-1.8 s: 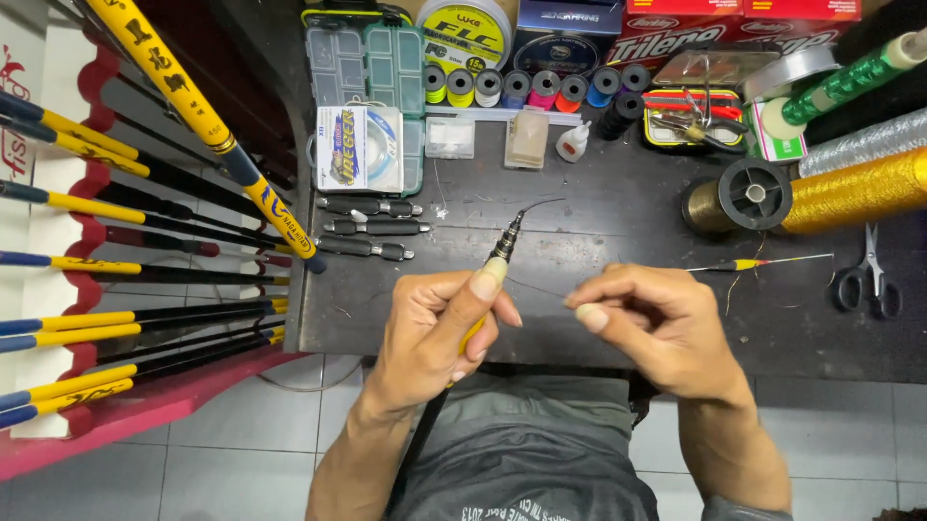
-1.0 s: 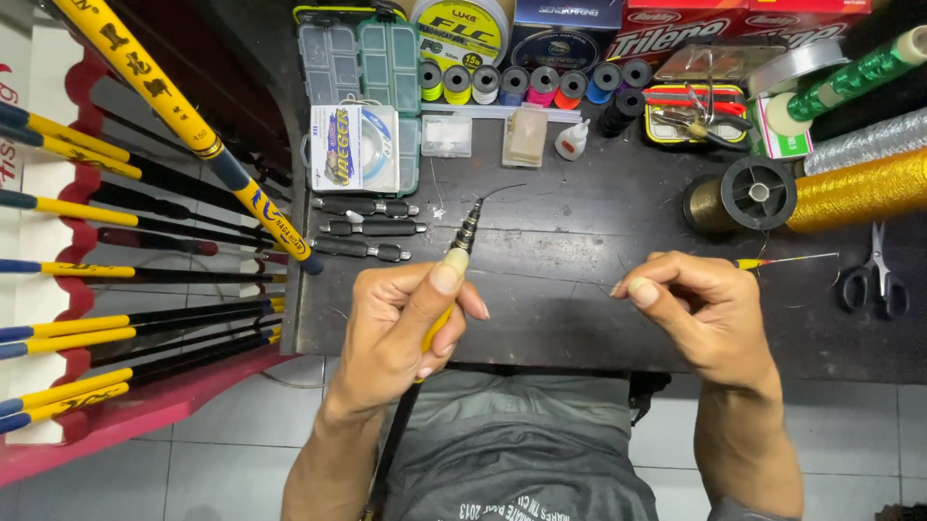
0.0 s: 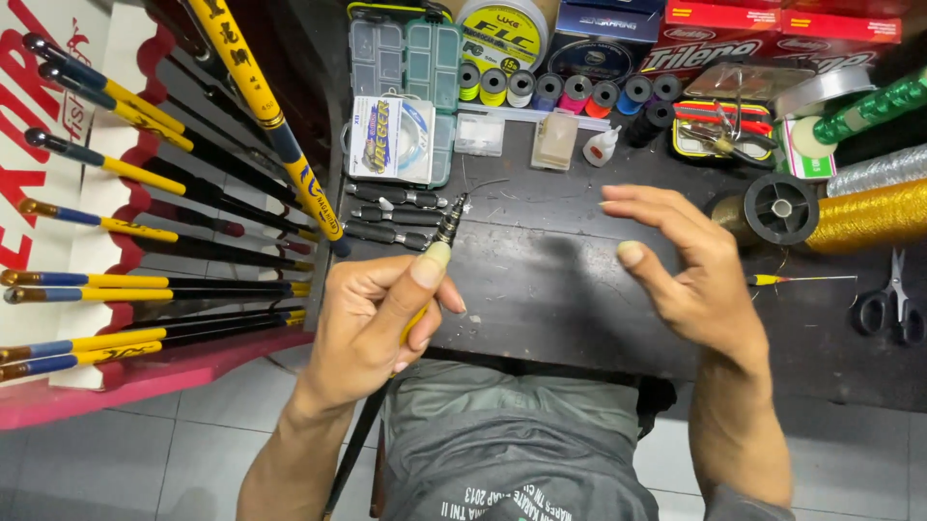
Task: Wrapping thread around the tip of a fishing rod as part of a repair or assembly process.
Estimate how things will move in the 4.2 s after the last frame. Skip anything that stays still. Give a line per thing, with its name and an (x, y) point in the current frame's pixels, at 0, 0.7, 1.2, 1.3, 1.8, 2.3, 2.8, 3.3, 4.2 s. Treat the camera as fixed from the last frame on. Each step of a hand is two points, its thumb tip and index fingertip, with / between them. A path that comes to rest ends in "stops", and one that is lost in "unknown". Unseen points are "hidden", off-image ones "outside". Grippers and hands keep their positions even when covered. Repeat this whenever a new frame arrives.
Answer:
yellow, blue and black telescopic fishing rod: (411, 321) (461, 329) (488, 319) (490, 321) (500, 331) (501, 339) (511, 347) (516, 342) (530, 341)
thin strand of thread: (521, 256) (537, 277) (585, 300) (586, 305) (594, 301) (610, 302) (623, 306) (628, 306) (634, 311)
left hand: (436, 260)/(454, 319) (483, 268)/(509, 314) (510, 263)/(527, 322) (512, 264)/(527, 322) (518, 280)/(544, 331) (549, 319)/(516, 315) (546, 308)/(535, 330) (567, 327)/(543, 314) (570, 333)/(566, 312)
right hand: (621, 246)/(606, 212) (590, 271)/(570, 286) (658, 337)/(661, 326) (661, 345)/(664, 332) (674, 326)/(677, 315) (703, 324)/(695, 318) (700, 322)/(707, 312) stops

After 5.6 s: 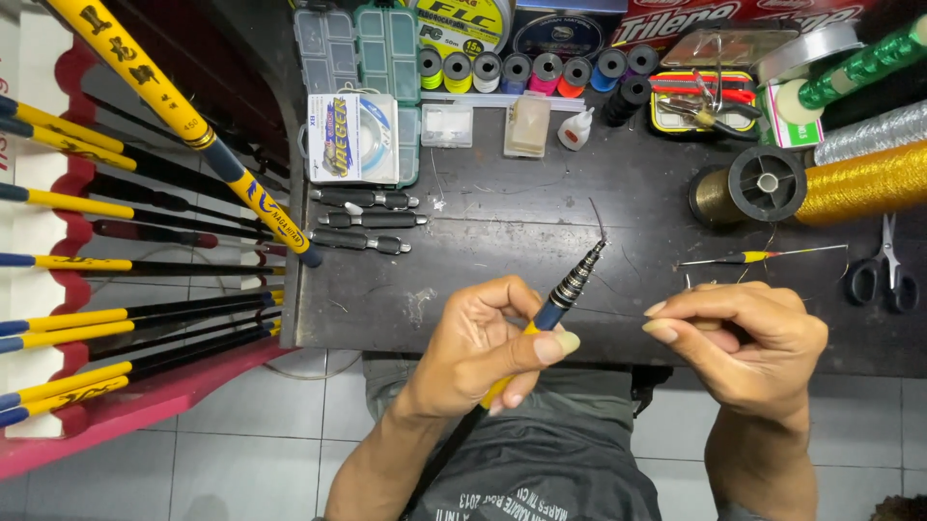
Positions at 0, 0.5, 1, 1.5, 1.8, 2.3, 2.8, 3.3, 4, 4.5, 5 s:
yellow, blue and black telescopic fishing rod: (517, 362) (522, 357) (525, 361) (527, 362) (518, 356) (527, 362) (525, 362) (529, 364) (533, 369) (537, 357) (479, 363)
thin strand of thread: (608, 314) (606, 314) (602, 316) (601, 314) (601, 311) (602, 311) (600, 310) (601, 313) (600, 313) (600, 310) (568, 304)
left hand: (562, 344)/(539, 337) (566, 351)/(551, 330) (572, 354)/(560, 334) (560, 330)/(573, 326) (562, 333)/(547, 316) (560, 328)/(576, 337) (556, 324)/(573, 334) (560, 334)/(587, 328) (566, 335)/(595, 342) (584, 332)/(571, 294) (517, 322)/(514, 297)
right hand: (645, 324)/(658, 307) (638, 324)/(653, 307) (626, 322)/(642, 311) (620, 330)/(633, 317) (625, 331)/(642, 318) (622, 323)/(636, 313) (621, 322)/(637, 313) (616, 319)/(630, 309) (606, 321)/(618, 310) (605, 319)/(620, 309) (649, 318)/(624, 246)

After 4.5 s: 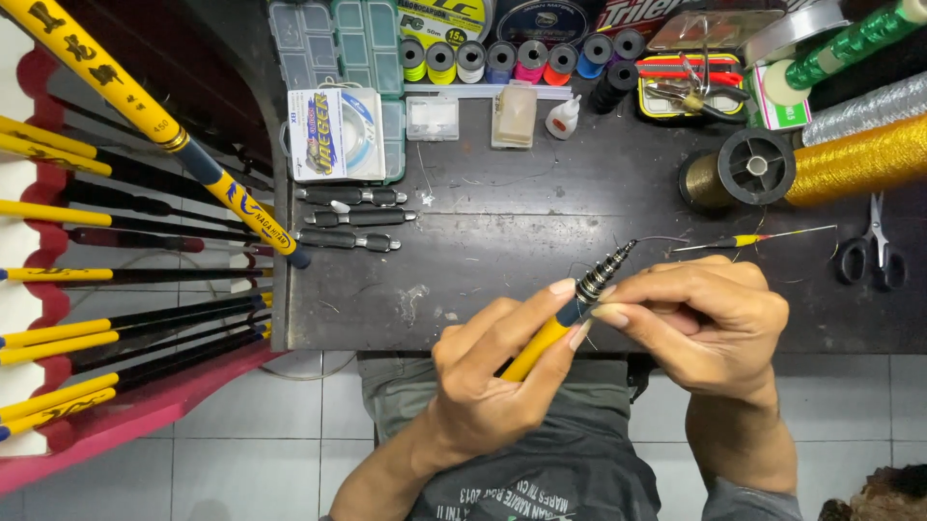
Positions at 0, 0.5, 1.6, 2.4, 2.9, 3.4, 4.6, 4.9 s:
yellow, blue and black telescopic fishing rod: (530, 355) (471, 363) (398, 375) (408, 370) (401, 376) (382, 380) (435, 372) (446, 369)
thin strand of thread: (592, 304) (559, 299) (476, 324) (493, 289) (460, 315) (452, 303) (530, 308) (540, 307)
left hand: (577, 326)/(562, 289) (509, 319)/(505, 294) (431, 318)/(414, 305) (440, 314)/(426, 297) (433, 316)/(419, 302) (415, 320)/(396, 306) (476, 325)/(462, 300) (490, 336)/(473, 301)
right hand: (598, 312)/(613, 301) (642, 311)/(614, 237) (549, 333)/(528, 342) (552, 279)/(551, 287) (508, 333)/(472, 258) (494, 302)/(481, 287) (592, 316)/(590, 317) (597, 309)/(595, 311)

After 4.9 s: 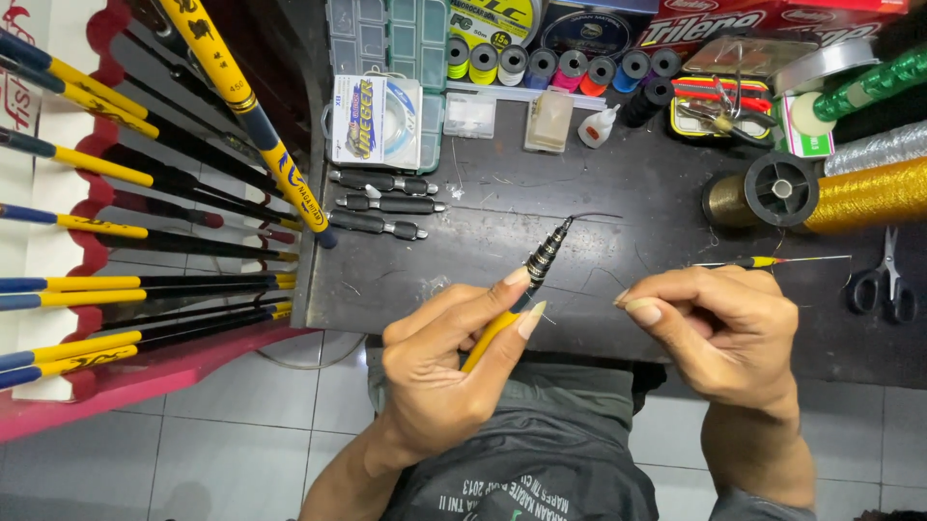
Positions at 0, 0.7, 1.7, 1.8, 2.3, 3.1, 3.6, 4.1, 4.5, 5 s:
yellow, blue and black telescopic fishing rod: (487, 343) (501, 335) (508, 329) (507, 326) (508, 336) (529, 339) (532, 333) (524, 333) (450, 344) (458, 352)
thin strand of thread: (579, 294) (600, 293) (609, 288) (608, 288) (611, 289) (621, 295) (622, 292) (611, 288) (549, 282) (511, 301)
left hand: (531, 316)/(520, 279) (540, 325)/(530, 281) (550, 325)/(531, 291) (551, 319)/(515, 297) (548, 317)/(516, 305) (544, 303)/(575, 327) (574, 317)/(553, 279) (556, 301)/(556, 274) (482, 303)/(471, 279) (485, 314)/(481, 288)
right hand: (632, 302)/(628, 304) (664, 301)/(663, 296) (679, 297)/(678, 292) (676, 301)/(677, 293) (678, 302)/(678, 292) (675, 301)/(677, 294) (671, 300)/(671, 296) (657, 299)/(657, 298) (622, 281)/(611, 236) (525, 347)/(510, 289)

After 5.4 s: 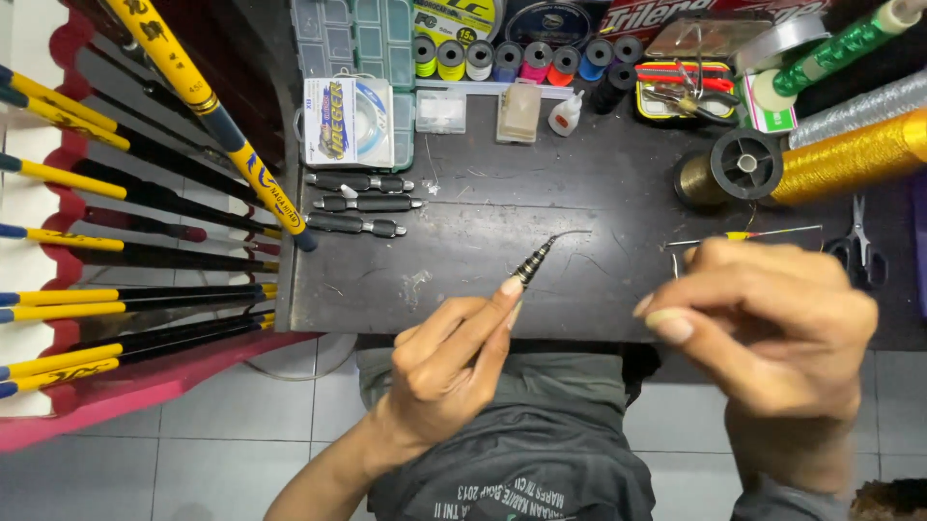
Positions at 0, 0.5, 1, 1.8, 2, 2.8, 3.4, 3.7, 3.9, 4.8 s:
yellow, blue and black telescopic fishing rod: (472, 344) (536, 387) (480, 367) (455, 343) (453, 343) (456, 339) (452, 331) (464, 329) (473, 326) (507, 305)
thin strand of thread: (579, 301) (562, 278) (589, 262) (634, 244) (631, 245) (585, 216) (536, 261) (519, 290) (529, 288) (554, 259)
left hand: (507, 308)/(509, 284) (567, 359)/(593, 344) (516, 329)/(512, 305) (480, 318)/(470, 289) (482, 316)/(472, 286) (485, 308)/(475, 277) (479, 302)/(469, 273) (488, 300)/(485, 272) (498, 292)/(499, 264) (528, 271)/(534, 245)
right hand: (644, 306)/(645, 308) (529, 220)/(537, 229) (649, 213)/(641, 167) (893, 153)/(921, 177) (872, 192)/(842, 161) (696, 123)/(716, 76) (634, 174)/(645, 135) (544, 296)/(536, 242) (551, 294)/(554, 222) (611, 227)/(507, 249)

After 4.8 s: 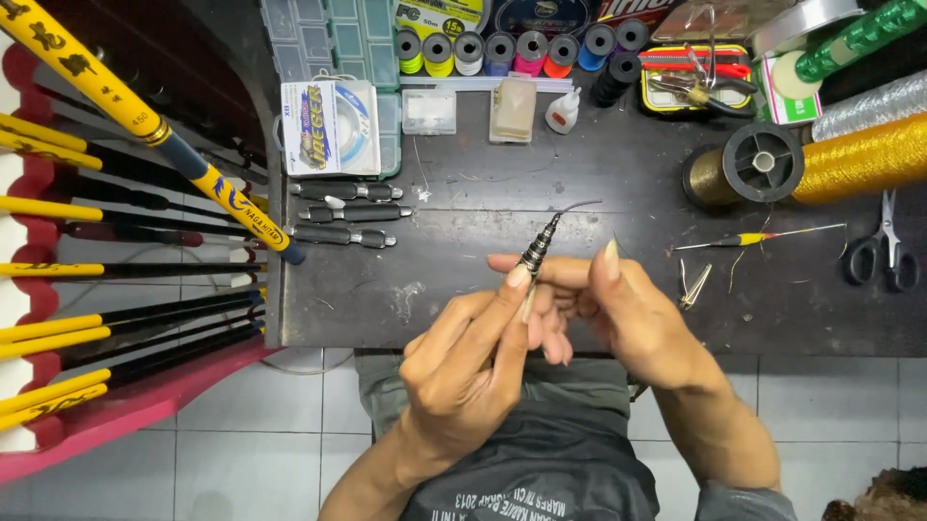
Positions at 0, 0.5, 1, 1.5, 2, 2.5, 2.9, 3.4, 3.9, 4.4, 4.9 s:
thin strand of thread: (540, 287) (544, 260) (550, 257) (559, 282) (564, 286) (547, 294) (547, 298) (537, 301) (535, 299) (535, 296) (542, 294)
left hand: (513, 300)/(515, 276) (518, 289)/(517, 264) (519, 286)/(519, 267) (527, 306)/(522, 282) (530, 319)/(511, 281) (529, 319)/(502, 272) (538, 328)/(507, 288) (545, 329)/(509, 315) (544, 326)/(505, 316) (544, 329)/(509, 326) (522, 319)/(538, 327)
right hand: (601, 256)/(493, 269) (563, 249)/(555, 253) (581, 255)/(581, 264) (598, 291)/(598, 196) (614, 282)/(619, 205) (589, 302)/(563, 282) (589, 301)/(567, 270) (584, 297)/(570, 235) (577, 308)/(550, 287) (592, 295)/(578, 229) (590, 292)/(570, 205)

